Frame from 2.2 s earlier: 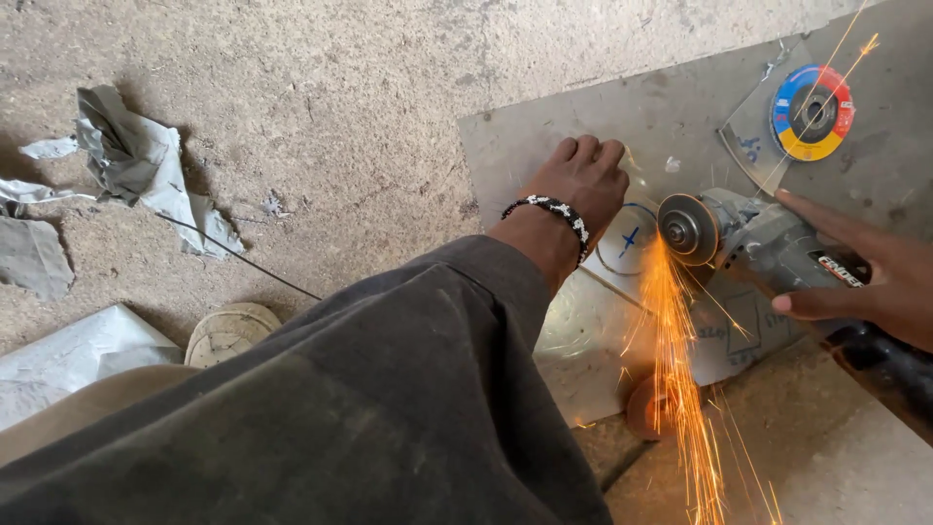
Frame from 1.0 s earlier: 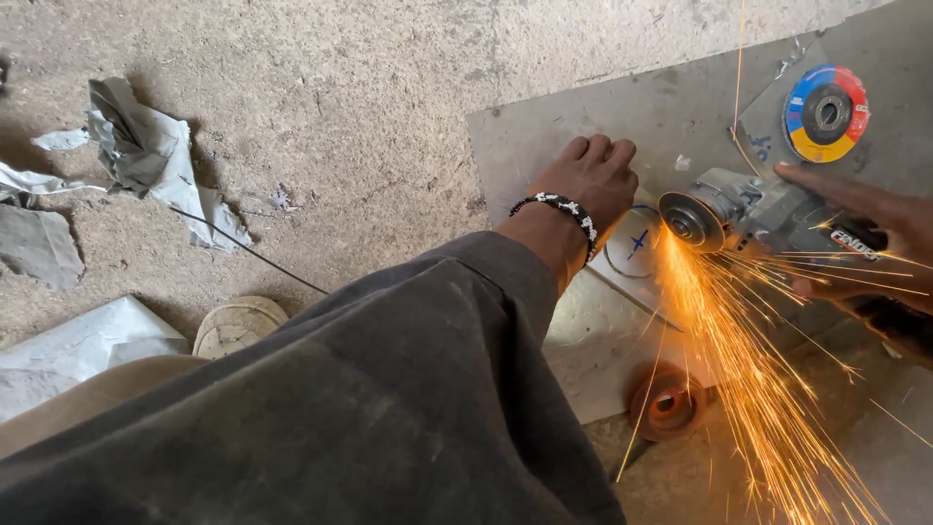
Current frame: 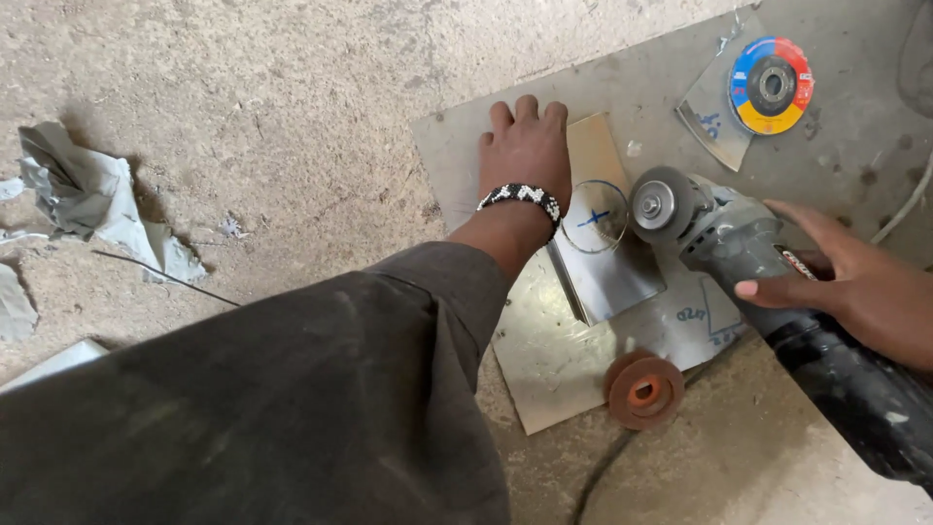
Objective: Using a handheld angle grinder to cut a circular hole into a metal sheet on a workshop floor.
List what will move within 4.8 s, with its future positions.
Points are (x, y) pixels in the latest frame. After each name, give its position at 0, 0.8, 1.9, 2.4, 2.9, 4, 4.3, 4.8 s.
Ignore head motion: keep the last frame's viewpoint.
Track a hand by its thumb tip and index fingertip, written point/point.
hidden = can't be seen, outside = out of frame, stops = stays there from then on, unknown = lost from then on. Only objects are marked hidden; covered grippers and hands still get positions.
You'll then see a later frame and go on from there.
black and grey angle grinder: (777, 299) (768, 303) (772, 271) (771, 263) (771, 252) (778, 231) (802, 314) (766, 323)
small shiny metal plate with marked circle: (590, 216) (584, 216) (582, 221) (580, 224) (580, 225) (581, 227) (558, 222) (571, 222)
left hand: (539, 159)/(555, 131) (529, 154)/(535, 152) (526, 164)/(532, 157) (524, 157)/(532, 156) (522, 157)/(533, 155) (526, 147)/(537, 150) (534, 160)/(515, 127) (524, 273)/(512, 235)
right hand: (751, 295)/(764, 204) (735, 293)/(752, 211) (743, 286)/(756, 183) (737, 285)/(756, 170) (737, 274)/(753, 161) (757, 274)/(740, 146) (782, 307)/(784, 213) (743, 308)/(747, 214)

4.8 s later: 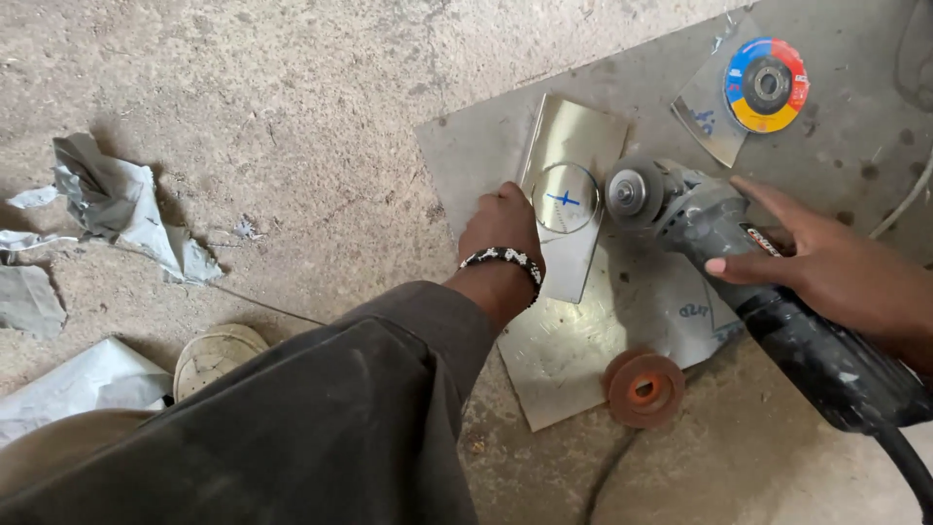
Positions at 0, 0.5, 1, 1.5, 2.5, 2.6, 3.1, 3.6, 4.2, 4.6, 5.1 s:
black and grey angle grinder: (751, 284) (746, 278) (750, 270) (754, 254) (755, 228) (757, 227) (761, 211) (760, 196) (765, 178) (776, 221) (786, 306)
small shiny metal plate with marked circle: (564, 200) (564, 202) (565, 204) (566, 203) (565, 205) (565, 207) (568, 208) (569, 205) (577, 211) (573, 205) (594, 198)
left hand: (520, 251)/(507, 215) (524, 247)/(513, 219) (524, 242)/(513, 218) (522, 228)/(515, 220) (520, 233)/(516, 222) (520, 231)/(516, 222) (525, 240)/(517, 223) (521, 226)/(521, 221) (522, 232)/(518, 222) (534, 254)/(511, 220) (536, 237)/(540, 169)
right hand: (727, 269)/(732, 181) (713, 265)/(722, 184) (716, 264)/(730, 173) (716, 259)/(727, 161) (715, 247)/(727, 140) (717, 246)/(723, 139) (721, 240)/(721, 129) (720, 234)/(722, 118) (740, 229)/(718, 108) (758, 238)/(747, 125) (761, 286)/(762, 197)

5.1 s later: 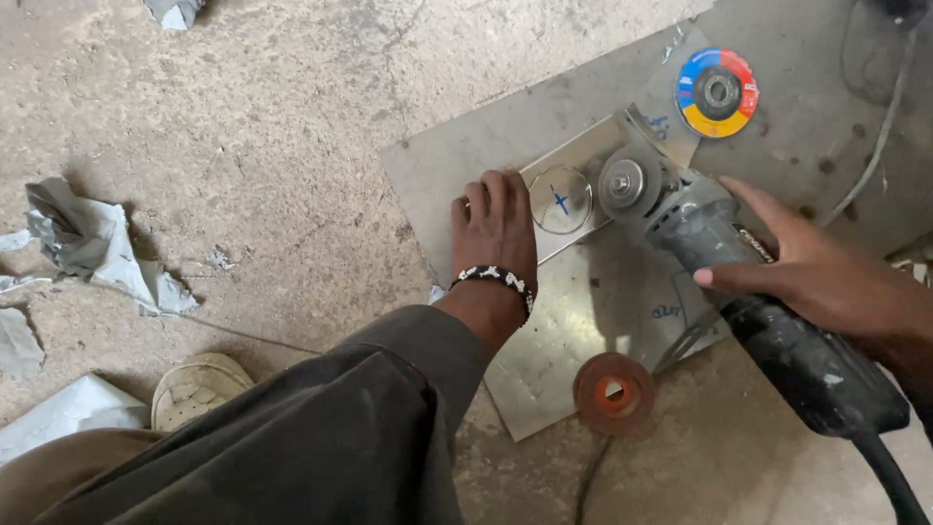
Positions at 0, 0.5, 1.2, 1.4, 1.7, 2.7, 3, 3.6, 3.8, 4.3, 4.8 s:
black and grey angle grinder: (744, 295) (733, 283) (717, 283) (719, 280) (716, 273) (733, 238) (739, 220) (738, 198) (750, 263) (725, 281) (718, 281)
left hand: (506, 243)/(503, 177) (502, 236)/(500, 190) (509, 226)/(501, 188) (509, 226)/(501, 188) (510, 227)/(502, 187) (512, 206)/(503, 185) (513, 206)/(504, 184) (512, 224)/(505, 181) stops
right hand: (715, 277)/(715, 190) (700, 277)/(712, 180) (687, 276)/(716, 181) (685, 274)/(720, 178) (685, 273)/(719, 175) (697, 263)/(710, 144) (709, 254)/(709, 133) (712, 238)/(695, 111) (721, 258)/(722, 155) (696, 275)/(716, 191) (687, 277)/(716, 193)

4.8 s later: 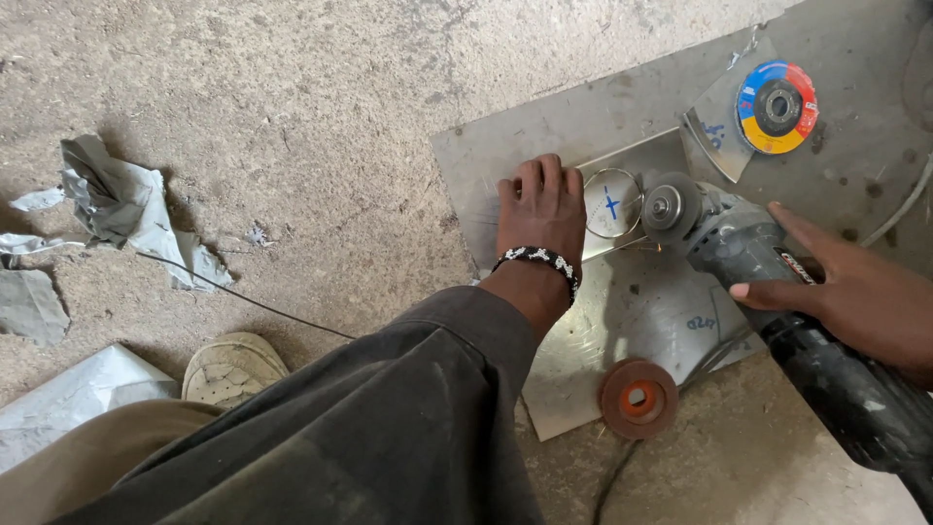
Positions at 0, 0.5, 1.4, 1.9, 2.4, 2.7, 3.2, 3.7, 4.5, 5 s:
black and grey angle grinder: (776, 303) (785, 286) (803, 229) (840, 279) (832, 360) (822, 361) (797, 329) (789, 320) (787, 273) (801, 278)
small shiny metal plate with marked circle: (608, 204) (611, 207) (613, 214) (611, 218) (592, 223) (602, 241) (600, 226) (601, 229) (591, 229) (593, 229)
left hand: (554, 227)/(556, 184) (557, 219)/(558, 183) (567, 201)/(565, 187) (539, 242)/(568, 162) (505, 252)/(520, 160) (517, 216)/(550, 165) (536, 200)/(549, 163) stops
right hand: (746, 297)/(780, 212) (750, 288)/(779, 191) (770, 259)/(768, 141) (803, 282)/(827, 152) (812, 341)/(825, 243) (799, 347)/(813, 257) (767, 323)/(793, 236) (758, 315)/(788, 231) (750, 294)/(779, 182) (770, 282)/(791, 173)

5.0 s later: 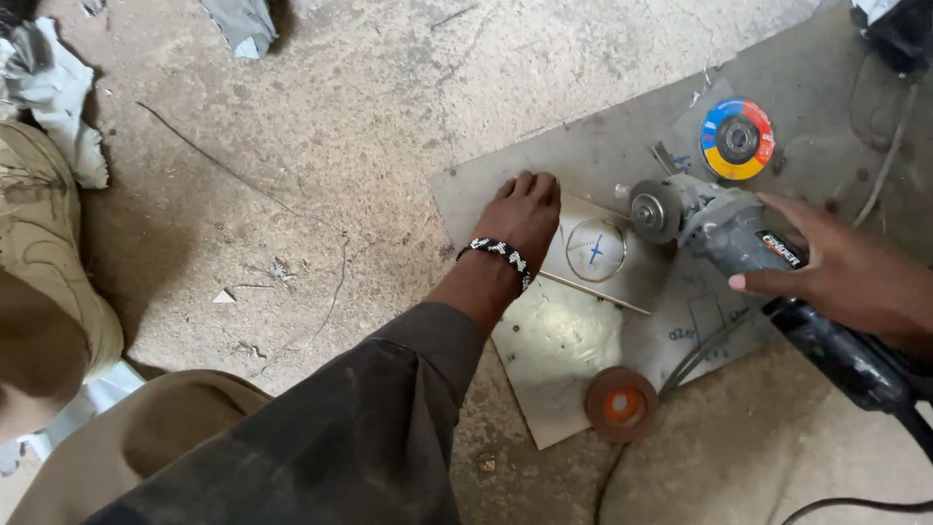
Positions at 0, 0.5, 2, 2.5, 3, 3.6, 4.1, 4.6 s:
black and grey angle grinder: (768, 287) (774, 323) (765, 306) (767, 285) (770, 343) (757, 345) (760, 325) (764, 294)
small shiny metal plate with marked circle: (589, 248) (585, 260) (589, 262) (591, 268) stops
left hand: (543, 220)/(545, 194) (548, 219)/(575, 183) (514, 219)/(522, 208) stops
right hand: (742, 291)/(756, 198) (745, 322)/(754, 243) (729, 327)/(748, 234) (738, 311)/(739, 207) (734, 345)/(737, 231) (711, 346)/(727, 244) (732, 335)/(750, 241) (732, 316)/(736, 217)

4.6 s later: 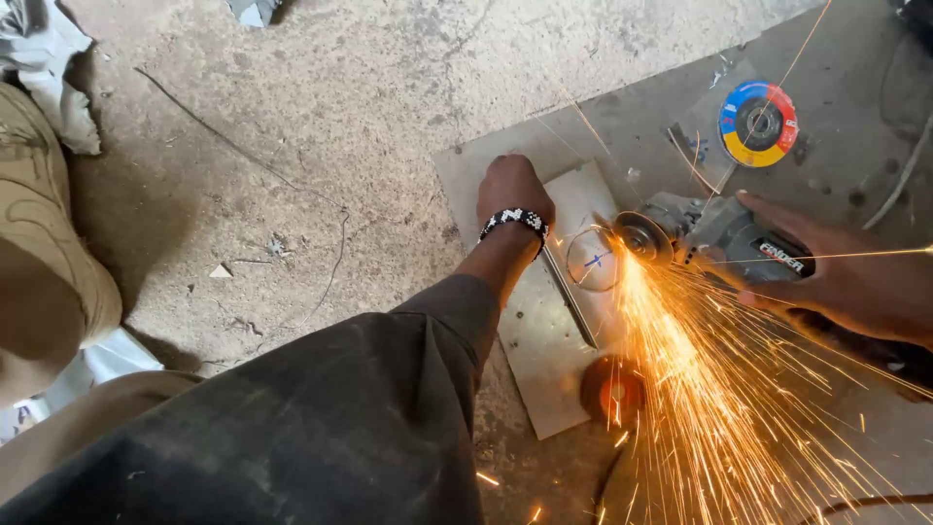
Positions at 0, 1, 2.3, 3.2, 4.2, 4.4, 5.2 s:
black and grey angle grinder: (773, 286) (786, 322) (759, 297) (759, 276) (770, 313) (770, 309) (766, 285)
small shiny metal plate with marked circle: (592, 257) (590, 228) (587, 212) (589, 219) (595, 220) stops
left hand: (520, 200)/(526, 189) (583, 242)/(521, 204) (538, 270)/(525, 234) (534, 273)/(520, 240) (534, 271)/(525, 233) (536, 273)/(525, 233) (536, 265)/(523, 236)
right hand: (738, 307)/(748, 206) (746, 310)/(767, 216) (724, 287)/(744, 212) (732, 274)/(745, 192) (718, 309)/(737, 200) (713, 303)/(738, 198) (734, 290)/(751, 207)

